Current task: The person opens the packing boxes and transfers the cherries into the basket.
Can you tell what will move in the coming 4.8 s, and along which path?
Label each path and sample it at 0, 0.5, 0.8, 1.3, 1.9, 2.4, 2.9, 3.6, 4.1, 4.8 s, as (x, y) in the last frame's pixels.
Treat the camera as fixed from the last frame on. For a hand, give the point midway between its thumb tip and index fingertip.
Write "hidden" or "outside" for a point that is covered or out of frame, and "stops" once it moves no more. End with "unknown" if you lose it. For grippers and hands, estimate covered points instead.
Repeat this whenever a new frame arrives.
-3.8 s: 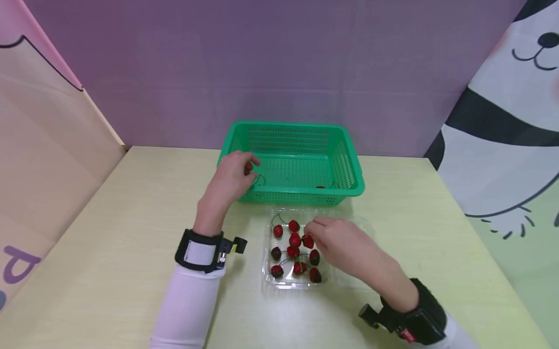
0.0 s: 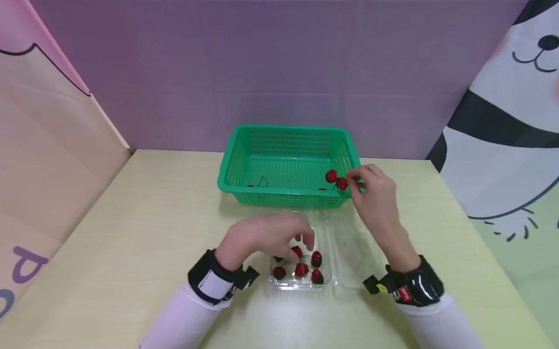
pair of red cherries: (336, 179) (336, 183) (337, 185) (337, 187) (336, 188) (325, 188) stops
pair of red cherries: (299, 262) (299, 262) (299, 262) (300, 263) (302, 264) (307, 262) (310, 258) (311, 251) (304, 240) (298, 228)
left hand: (304, 257) (303, 265) (302, 268) (303, 269) (308, 268) (314, 261) (316, 253) (319, 243) (313, 230) (306, 218)
right hand: (351, 177) (348, 182) (347, 185) (346, 188) (345, 190) (344, 191) (344, 192) (344, 192) (344, 192) (335, 206)

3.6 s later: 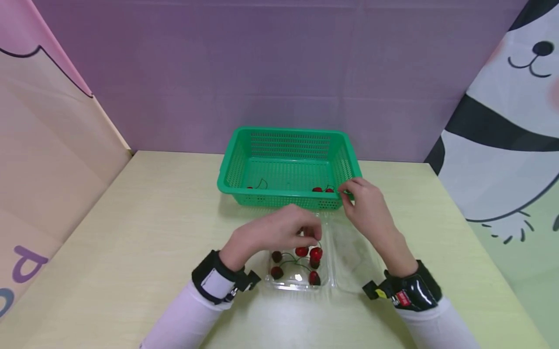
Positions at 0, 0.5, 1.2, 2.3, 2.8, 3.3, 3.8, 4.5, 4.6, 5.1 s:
pair of red cherries: (309, 252) (303, 240) (297, 229) (290, 204) (281, 194) (271, 184) (259, 179) (251, 183) stops
left hand: (318, 244) (312, 230) (304, 219) (293, 193) (284, 183) (271, 171) (261, 167) (250, 174) stops
right hand: (343, 194) (343, 194) (333, 207) (312, 243) (313, 255) (313, 260) (314, 264) (316, 266) (316, 266) (314, 258)

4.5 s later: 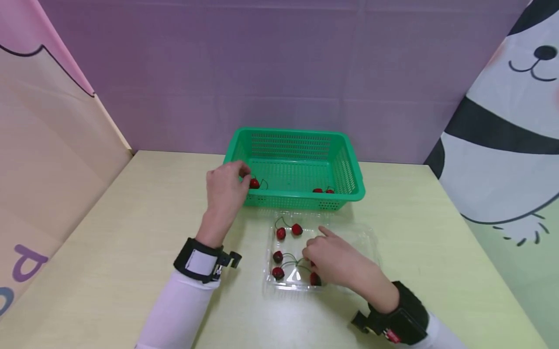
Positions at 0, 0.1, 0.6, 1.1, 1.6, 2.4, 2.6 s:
pair of red cherries: (315, 271) (315, 271) (315, 271) (314, 268) (312, 258) (311, 244) (311, 240)
left hand: (251, 174) (251, 175) (248, 177) (248, 177) (252, 177) (263, 175) (265, 174)
right hand: (316, 266) (316, 266) (315, 259) (312, 255) (311, 249) (311, 235) (311, 230)

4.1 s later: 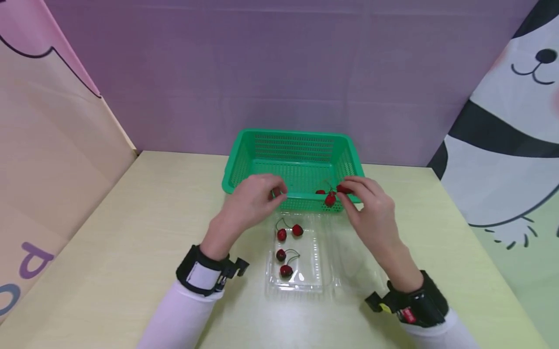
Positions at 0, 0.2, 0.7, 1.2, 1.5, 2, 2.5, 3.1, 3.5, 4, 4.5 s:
pair of red cherries: (335, 194) (337, 192) (346, 187) (350, 185) (348, 184) (345, 186) (344, 189) (343, 191) (334, 194) hidden hidden
pair of red cherries: (284, 263) (284, 263) (284, 263) (284, 263) (284, 263) (284, 263) (283, 263) (286, 261) (291, 259) (293, 254) (299, 232)
left hand: (287, 196) (291, 208) (293, 242) (293, 248) (295, 249) (295, 252) (290, 253) (285, 250) (289, 249) (292, 243) (303, 229)
right hand: (340, 189) (342, 188) (350, 183) (355, 183) (354, 182) (349, 182) (347, 186) (346, 187) (347, 188) (344, 189) (336, 202)

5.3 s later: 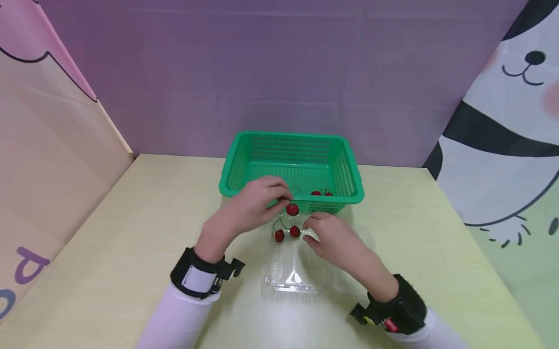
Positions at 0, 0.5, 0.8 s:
pair of red cherries: (288, 206) (278, 189) (271, 183)
left hand: (291, 203) (280, 185) (274, 178)

